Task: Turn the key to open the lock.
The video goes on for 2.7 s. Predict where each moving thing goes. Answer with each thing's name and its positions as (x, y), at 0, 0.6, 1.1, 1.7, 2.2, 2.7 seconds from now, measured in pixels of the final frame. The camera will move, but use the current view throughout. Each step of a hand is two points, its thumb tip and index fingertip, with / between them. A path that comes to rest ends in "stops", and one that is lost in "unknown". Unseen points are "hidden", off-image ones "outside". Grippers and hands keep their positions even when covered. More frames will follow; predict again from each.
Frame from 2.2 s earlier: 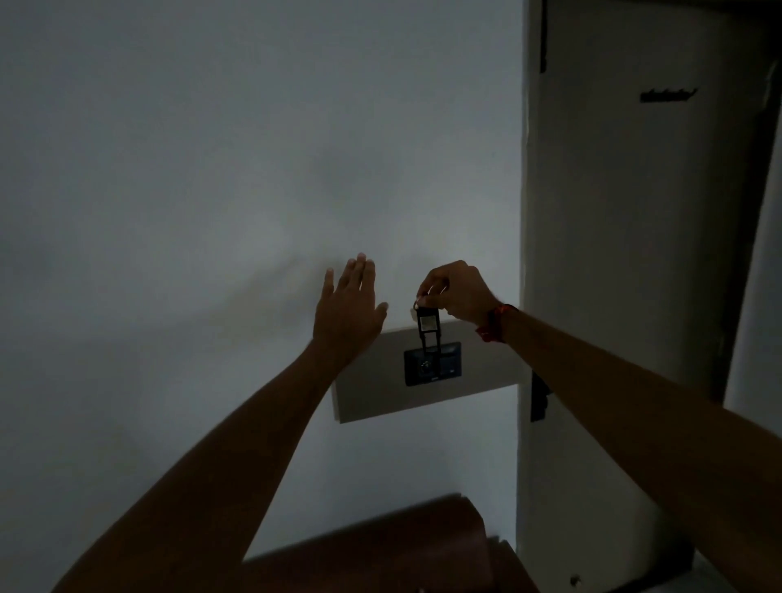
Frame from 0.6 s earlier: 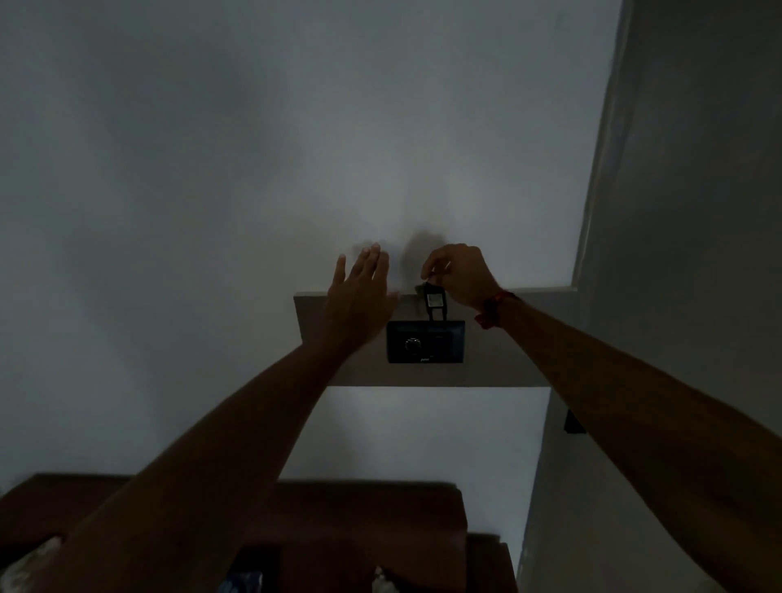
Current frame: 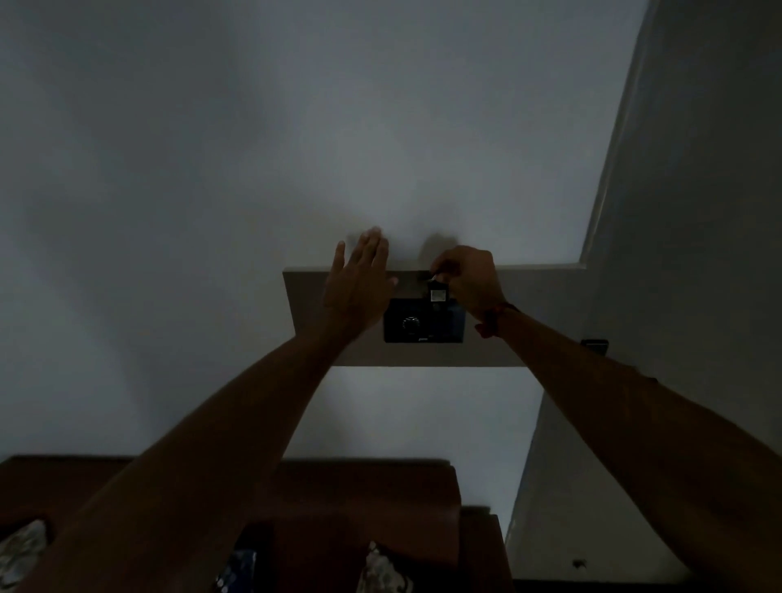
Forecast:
left hand: (393, 276)/(380, 235) (392, 282)/(379, 238) (391, 279)/(381, 238) (389, 283)/(379, 244) (391, 298)/(365, 258) (388, 298)/(363, 260)
right hand: (443, 282)/(437, 275) (441, 286)/(437, 283) (432, 289)/(435, 290) (429, 302)/(430, 290) (451, 292)/(444, 291) (446, 300)/(441, 297)

